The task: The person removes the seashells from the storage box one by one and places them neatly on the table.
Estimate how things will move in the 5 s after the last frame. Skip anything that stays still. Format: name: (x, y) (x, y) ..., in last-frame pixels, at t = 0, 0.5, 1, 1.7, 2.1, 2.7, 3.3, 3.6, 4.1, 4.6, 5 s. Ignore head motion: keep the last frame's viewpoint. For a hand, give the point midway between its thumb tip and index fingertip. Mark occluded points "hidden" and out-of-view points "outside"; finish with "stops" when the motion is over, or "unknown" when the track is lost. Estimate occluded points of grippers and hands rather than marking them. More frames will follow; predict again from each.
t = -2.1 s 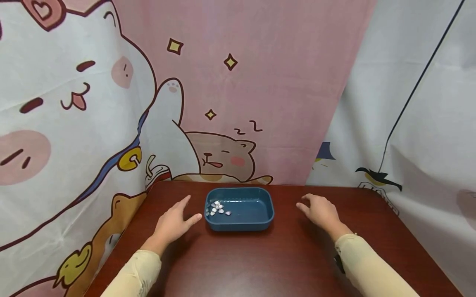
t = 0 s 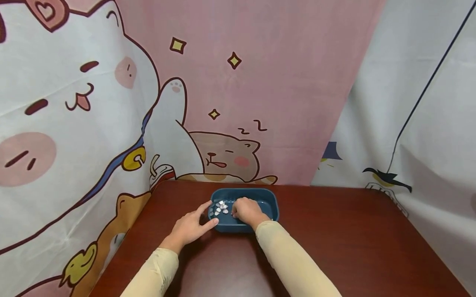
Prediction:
small pale pink seashell: (234, 214) (238, 210) (289, 201) (288, 218) stops
right hand: (238, 216) (243, 212) (294, 204) (294, 222) (292, 224) (290, 216) (290, 217) (290, 212) (260, 189) (229, 208) (226, 215)

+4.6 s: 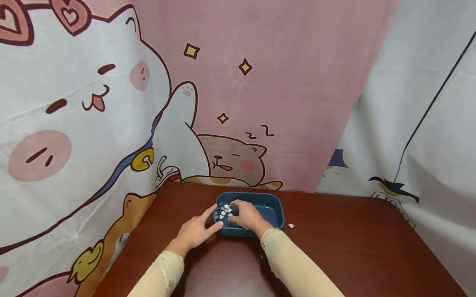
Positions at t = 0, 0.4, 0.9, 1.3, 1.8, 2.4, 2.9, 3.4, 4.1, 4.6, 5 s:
small white seashell: (230, 214) (230, 215) (230, 215) (230, 216) (232, 217) (236, 218) (238, 219) (241, 219) (264, 203) (274, 198) (279, 199)
right hand: (234, 211) (231, 218) (231, 219) (230, 219) (234, 220) (239, 220) (242, 221) (244, 221) (268, 204) (280, 199) (284, 199)

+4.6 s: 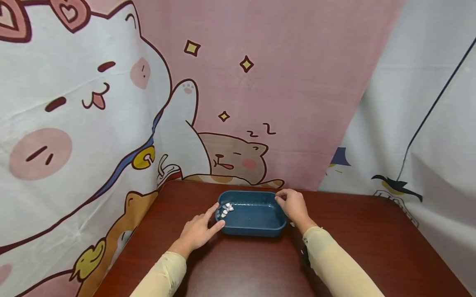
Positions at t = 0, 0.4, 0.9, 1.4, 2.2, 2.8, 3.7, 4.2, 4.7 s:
small white seashell: (276, 197) (280, 197) (285, 204) hidden hidden hidden hidden hidden hidden
right hand: (281, 197) (285, 198) (288, 207) (286, 206) (289, 207) (287, 207) (286, 206) (270, 194) (258, 214)

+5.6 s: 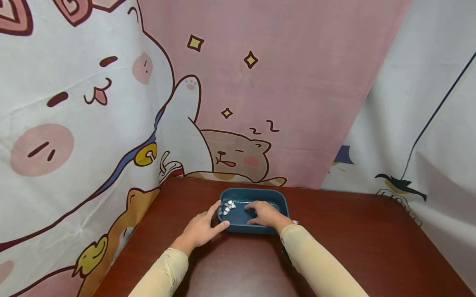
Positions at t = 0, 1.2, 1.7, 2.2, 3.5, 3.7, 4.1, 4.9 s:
small white seashell: (234, 206) (232, 208) (234, 208) (242, 207) (304, 221) stops
right hand: (250, 217) (234, 212) (238, 215) (247, 210) (307, 220) (307, 222) (305, 222) (305, 208)

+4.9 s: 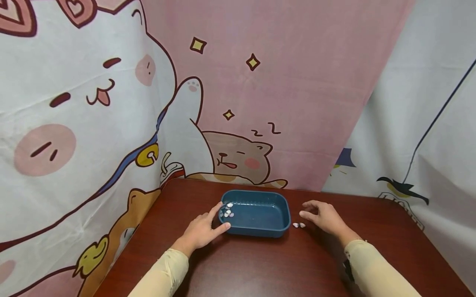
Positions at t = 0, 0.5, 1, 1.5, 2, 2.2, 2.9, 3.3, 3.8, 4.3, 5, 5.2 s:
small pale lilac seashell: (228, 211) (228, 211) (228, 212) (233, 213) (234, 214) (236, 213) (243, 211) (248, 214) (252, 213) (250, 212) (253, 210) (262, 207)
right hand: (306, 210) (246, 206) (230, 217) (236, 218) (239, 217) (241, 216) (248, 214) (251, 215) (255, 215) (254, 215) (256, 212) (266, 209)

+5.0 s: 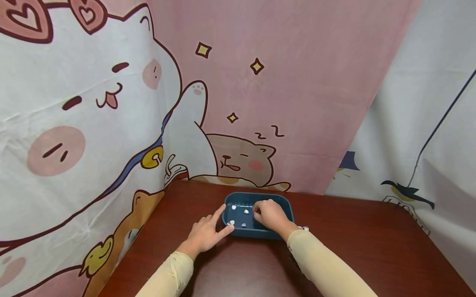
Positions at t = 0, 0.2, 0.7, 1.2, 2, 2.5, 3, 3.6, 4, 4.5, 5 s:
small pale lilac seashell: (256, 212) (266, 210) (305, 223) (306, 227) (309, 225) (309, 223) (311, 229) stops
right hand: (260, 214) (270, 211) (310, 226) (311, 231) (315, 226) (314, 219) (315, 225) (314, 227) (314, 224) (273, 208) (248, 214)

